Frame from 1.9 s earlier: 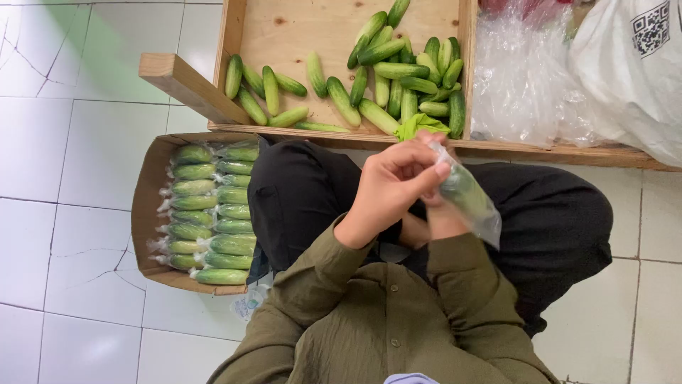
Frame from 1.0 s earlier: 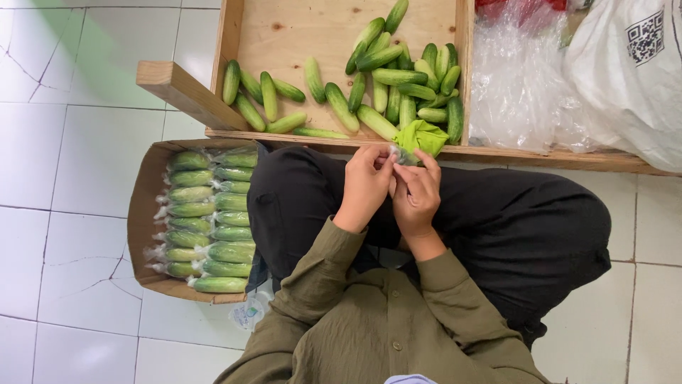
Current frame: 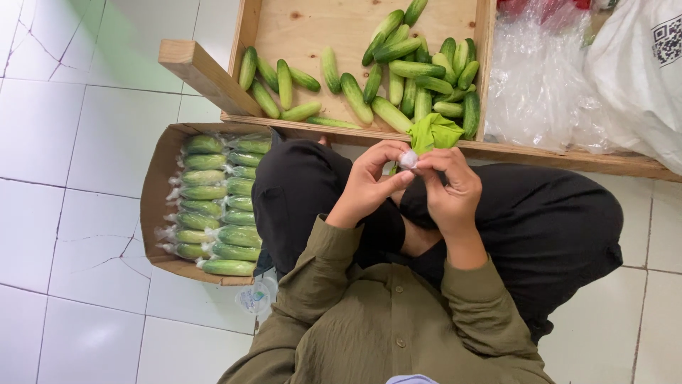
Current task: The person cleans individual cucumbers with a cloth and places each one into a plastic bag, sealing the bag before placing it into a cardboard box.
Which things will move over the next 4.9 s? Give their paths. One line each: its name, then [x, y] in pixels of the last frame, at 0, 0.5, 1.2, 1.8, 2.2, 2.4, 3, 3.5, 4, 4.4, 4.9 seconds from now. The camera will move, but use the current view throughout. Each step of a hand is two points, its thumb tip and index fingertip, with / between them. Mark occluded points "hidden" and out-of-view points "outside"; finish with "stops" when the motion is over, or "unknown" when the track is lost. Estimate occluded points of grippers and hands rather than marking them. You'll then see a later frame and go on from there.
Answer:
cucumber in clear plastic bag: [406, 164] [398, 181] [391, 184] [397, 194] [400, 182] [405, 175] [406, 159] [437, 137] [437, 103] [430, 93] [432, 92]
left hand: [413, 177]/[408, 162] [402, 177]/[401, 180] [396, 165]/[393, 167] [406, 181]/[402, 180] [414, 180]/[397, 177] [412, 168]/[402, 169] [411, 145]/[412, 143] [446, 129]/[437, 106] [441, 96]/[435, 82] [434, 87]/[425, 81] [429, 86]/[423, 80]
right hand: [413, 161]/[418, 165] [403, 177]/[411, 167] [389, 186]/[395, 181] [390, 200]/[399, 199] [398, 191]/[397, 201] [400, 182]/[397, 194] [403, 159]/[407, 165] [441, 105]/[450, 104] [443, 72]/[437, 62] [434, 69]/[423, 56] [428, 72]/[425, 62]

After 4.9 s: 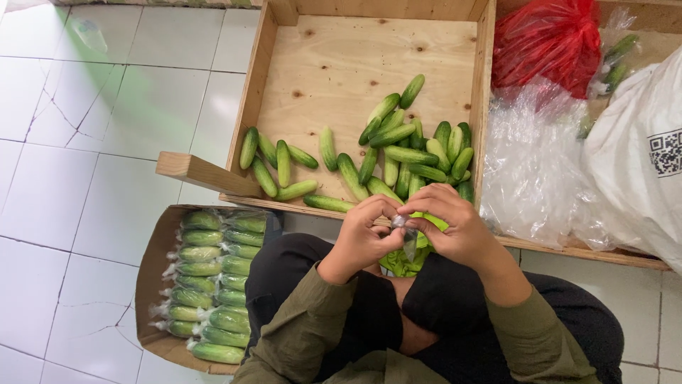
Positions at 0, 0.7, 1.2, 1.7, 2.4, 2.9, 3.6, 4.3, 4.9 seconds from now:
cucumber in clear plastic bag: [407, 239] [401, 245] [406, 247] [408, 244] [398, 232] [406, 235] [404, 235] [387, 230] [322, 249]
left hand: [405, 228]/[399, 223] [397, 227]/[394, 224] [409, 233]/[404, 232] [402, 217]/[405, 220] [400, 218]/[402, 214] [409, 225]/[414, 219] [404, 223]/[415, 213] [372, 206]/[381, 189] [280, 245]/[283, 218]
right hand: [402, 221]/[399, 213] [398, 225]/[400, 219] [407, 229]/[413, 228] [406, 222]/[410, 222] [409, 219]/[411, 206] [418, 206]/[415, 218] [430, 218]/[424, 218] [389, 257]/[397, 256] [312, 280]/[320, 259]

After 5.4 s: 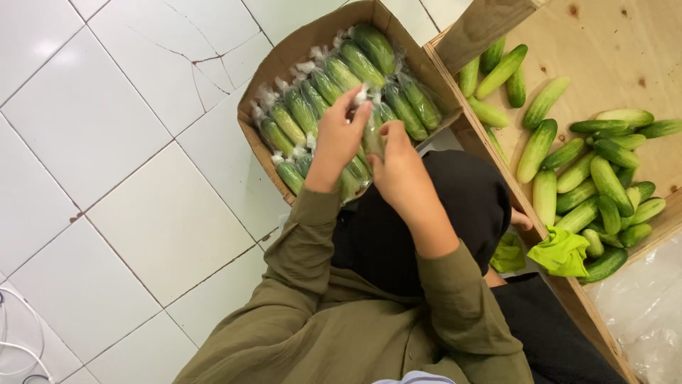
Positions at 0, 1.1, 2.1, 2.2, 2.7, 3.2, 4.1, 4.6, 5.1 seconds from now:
cucumber in clear plastic bag: [373, 133] [343, 165] [345, 154] stops
lime green cloth: [559, 253] [559, 253] [594, 265] [592, 265] [568, 261] [573, 267] [622, 282] [637, 257] [679, 258]
pale green cucumber: [578, 218] [578, 218] [578, 218] [578, 218] [622, 252] [609, 241] [659, 252] [677, 265] [681, 264]
left hand: [373, 107]/[366, 90] [354, 138]/[333, 120] [603, 179]/[608, 162] [585, 191]/[589, 179] [621, 244]/[633, 239] [603, 255]/[619, 244] [643, 203]/[651, 220] [673, 223]/[677, 243] [669, 244]/[673, 249]
right hand: [370, 157]/[382, 137] [367, 161]/[367, 161] [567, 272]/[586, 252] [573, 270]/[585, 253] [561, 271]/[566, 258] [561, 271]/[565, 257] [649, 305]/[655, 295] [670, 264]/outside outside

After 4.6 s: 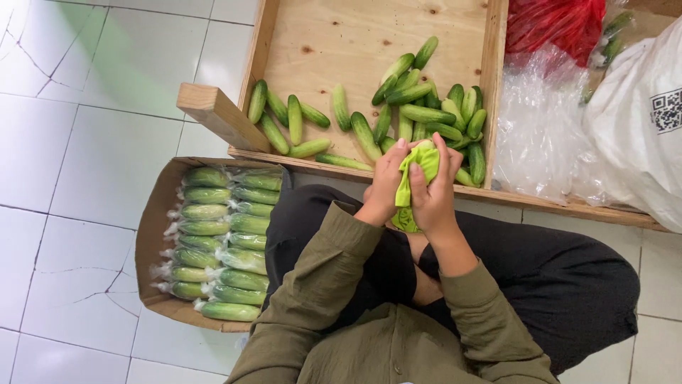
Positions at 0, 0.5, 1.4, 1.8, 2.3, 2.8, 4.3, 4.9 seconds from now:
lime green cloth: [418, 171] [432, 151] [421, 163] [405, 186] [430, 169] [415, 186] [424, 182] [410, 195]
pale green cucumber: [416, 165] [420, 164] [414, 165] [409, 158] [417, 166] [415, 161] [421, 165] [402, 158]
left hand: [406, 139]/[429, 143] [421, 149]/[427, 149] [408, 142]/[418, 144] [393, 140]/[405, 140] [425, 149]/[431, 148] [403, 138]/[426, 141] [422, 138]/[431, 143] [421, 138]/[425, 131]
right hand: [416, 167]/[439, 135] [446, 137]/[458, 120] [420, 161]/[446, 147] [411, 180]/[422, 162] [449, 161]/[427, 175] [420, 177]/[420, 177] [439, 166]/[430, 165] [415, 177]/[407, 179]

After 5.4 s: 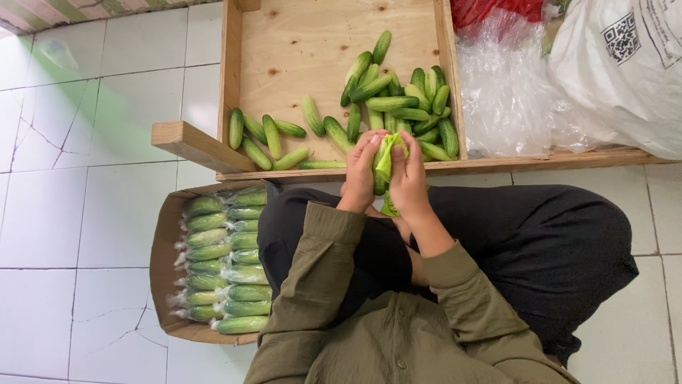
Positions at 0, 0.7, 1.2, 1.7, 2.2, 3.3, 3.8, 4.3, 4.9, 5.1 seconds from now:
lime green cloth: [388, 157] [384, 168] [376, 173] [376, 153] [388, 129] [391, 126] [395, 136] stops
pale green cucumber: [380, 166] [377, 178] [368, 163] [366, 148] [376, 122] [377, 118] [382, 123] stops
left hand: [379, 136]/[389, 138] [379, 145]/[379, 151] [357, 139]/[380, 137] [351, 125]/[377, 119] [362, 100]/[393, 101] [362, 100]/[392, 100] [369, 106]/[398, 107] [375, 108]/[402, 108] [374, 106]/[401, 106] [373, 105]/[396, 106]
right hand: [395, 145]/[399, 132] [394, 157]/[390, 158] [382, 156]/[372, 164] [373, 133]/[369, 139] [390, 108]/[379, 114] [392, 105]/[380, 100] [399, 114]/[386, 117] [405, 117]/[391, 119] stops

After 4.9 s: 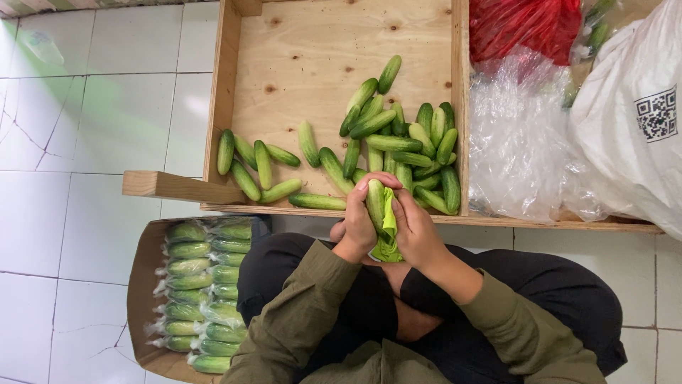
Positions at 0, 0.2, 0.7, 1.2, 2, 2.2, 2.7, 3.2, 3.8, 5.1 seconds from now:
pale green cucumber: [375, 204] [374, 203] [370, 191] [377, 196] [387, 200] [387, 199] [385, 198] [379, 194] [386, 196] [393, 197]
left hand: [364, 184]/[395, 184] [363, 183]/[389, 184] [372, 173]/[373, 171] [368, 183]/[398, 179] [380, 185]/[404, 186] [380, 185]/[404, 184] [391, 185]/[385, 181] [368, 179]/[394, 169] [374, 184]/[395, 183] [380, 180]/[410, 164]
right hand: [396, 195]/[383, 190] [396, 198]/[383, 191] [379, 205]/[380, 195] [390, 191]/[380, 189] [402, 201]/[395, 199] [403, 200]/[394, 195] [400, 204]/[394, 193] [385, 200]/[388, 188] [391, 203]/[394, 192] [392, 199]/[396, 192]

